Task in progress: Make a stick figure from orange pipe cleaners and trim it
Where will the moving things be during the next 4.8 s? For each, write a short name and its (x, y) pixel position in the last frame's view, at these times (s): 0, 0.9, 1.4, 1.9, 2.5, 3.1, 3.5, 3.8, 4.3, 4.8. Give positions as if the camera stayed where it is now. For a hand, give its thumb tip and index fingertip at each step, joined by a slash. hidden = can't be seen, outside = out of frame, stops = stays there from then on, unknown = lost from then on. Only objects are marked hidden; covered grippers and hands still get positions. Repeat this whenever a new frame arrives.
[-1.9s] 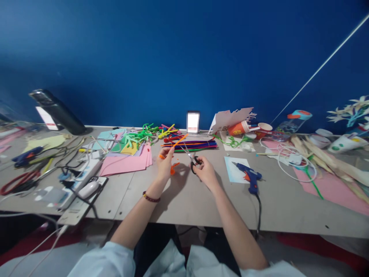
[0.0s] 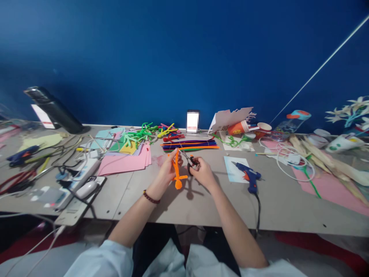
orange pipe cleaner stick figure: (177, 171) (185, 173) (185, 171) (185, 172) (183, 172) (184, 173) (183, 173) stops
left hand: (177, 149)/(177, 154) (184, 154)/(183, 159) stops
right hand: (187, 167)/(192, 161) (190, 168)/(191, 167) (185, 167)/(192, 172) (185, 167)/(191, 174) (186, 166)/(191, 174) (186, 166)/(191, 174) (185, 166)/(190, 173) (186, 166)/(189, 173) (185, 166)/(187, 173) (185, 166)/(185, 174)

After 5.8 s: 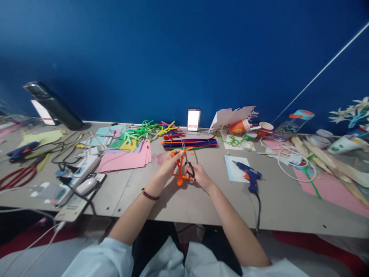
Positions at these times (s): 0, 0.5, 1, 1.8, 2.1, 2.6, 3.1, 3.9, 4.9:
orange pipe cleaner stick figure: (180, 170) (180, 170) (180, 169) (180, 164) (183, 166) (181, 166) (179, 166) (158, 145) (160, 148)
left hand: (184, 152)/(184, 154) (184, 152)/(184, 154) (183, 152)/(183, 154) (184, 152)/(182, 153) (185, 153)/(183, 154) (184, 152)/(182, 154) (185, 153)/(183, 154) (174, 151)/(181, 151) (178, 155)/(183, 153)
right hand: (184, 165)/(186, 172) (184, 165)/(186, 172) (185, 165)/(186, 172) (186, 164)/(188, 171) (188, 164)/(187, 173) (187, 165)/(188, 173) (188, 164)/(186, 172) (186, 168)/(191, 172) (188, 167)/(194, 174)

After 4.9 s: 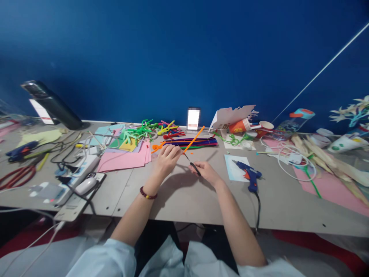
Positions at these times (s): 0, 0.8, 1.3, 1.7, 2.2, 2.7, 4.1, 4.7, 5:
orange pipe cleaner stick figure: (160, 148) (160, 148) (177, 161) (179, 164) (181, 168) (182, 172) (183, 172) (187, 161) (190, 157)
black-handled scissors: (192, 164) (192, 160) (196, 157) (194, 157) (194, 157) (193, 158) (198, 155) (207, 155) (207, 155)
left hand: (178, 154)/(183, 152) (177, 152)/(181, 152) (176, 147)/(177, 145) (179, 149)/(180, 149) (181, 150)/(180, 150) (184, 152)/(181, 152) (191, 155)/(191, 157) (191, 157)/(186, 151) (193, 161)/(193, 153)
right hand: (188, 167)/(194, 173) (190, 163)/(193, 171) (190, 162)/(192, 165) (189, 164)/(193, 167) (189, 163)/(191, 165) (188, 164)/(190, 166) (191, 163)/(192, 160) (199, 156)/(200, 157) (199, 156)/(199, 156)

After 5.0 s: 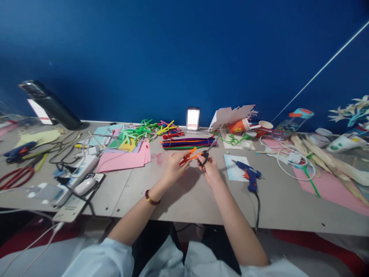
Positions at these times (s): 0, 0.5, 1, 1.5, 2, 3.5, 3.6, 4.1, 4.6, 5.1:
orange pipe cleaner stick figure: (190, 157) (190, 156) (185, 154) (187, 153) (186, 153) (184, 152) (184, 151) (179, 154) (183, 163) (183, 165)
black-handled scissors: (206, 155) (210, 153) (198, 158) (197, 159) stops
left hand: (192, 161)/(192, 153) (190, 159)/(191, 156) (182, 157)/(187, 153) (182, 155)/(187, 153) (182, 155)/(187, 153) (180, 152)/(184, 151) (181, 152)/(184, 151) (182, 152)/(181, 148) (186, 156)/(188, 153) (187, 158)/(190, 156)
right hand: (198, 156)/(199, 156) (205, 151)/(204, 159) (194, 163)/(197, 166) (193, 163)/(196, 167) (193, 163)/(197, 168) (192, 162)/(197, 170) (194, 159)/(196, 169) (196, 160)/(195, 170) (190, 165)/(194, 164) (192, 163)/(197, 165)

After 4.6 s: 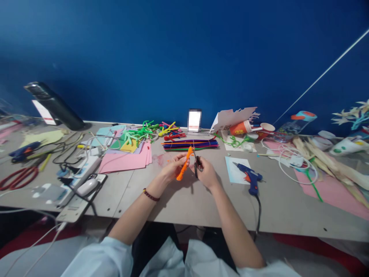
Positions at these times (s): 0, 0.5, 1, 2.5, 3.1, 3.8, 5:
orange pipe cleaner stick figure: (184, 165) (185, 167) (184, 168) (181, 165) (185, 167) (184, 159) (188, 158)
black-handled scissors: (197, 160) (196, 160) (196, 160) (196, 162) (199, 161) hidden (190, 170)
left hand: (188, 159)/(189, 155) (189, 161)/(191, 158) (188, 161)/(190, 158) (184, 160)/(187, 156) (187, 158)/(181, 157) (179, 151)/(172, 155) (180, 151)/(177, 151)

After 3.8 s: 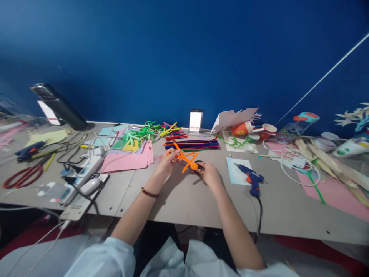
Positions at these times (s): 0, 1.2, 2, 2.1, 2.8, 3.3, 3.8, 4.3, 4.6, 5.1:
orange pipe cleaner stick figure: (186, 159) (190, 158) (197, 164) (197, 165) (196, 164) (193, 162) (197, 163) (198, 161) (197, 163) (196, 163)
left hand: (180, 151)/(173, 155) (182, 151)/(178, 151) (198, 166)/(196, 168) (199, 167)/(196, 168) (196, 166)/(197, 166) (193, 161)/(192, 164) (195, 165)/(200, 168) (194, 164)/(200, 169) (195, 167)/(200, 170) (195, 168)/(199, 170)

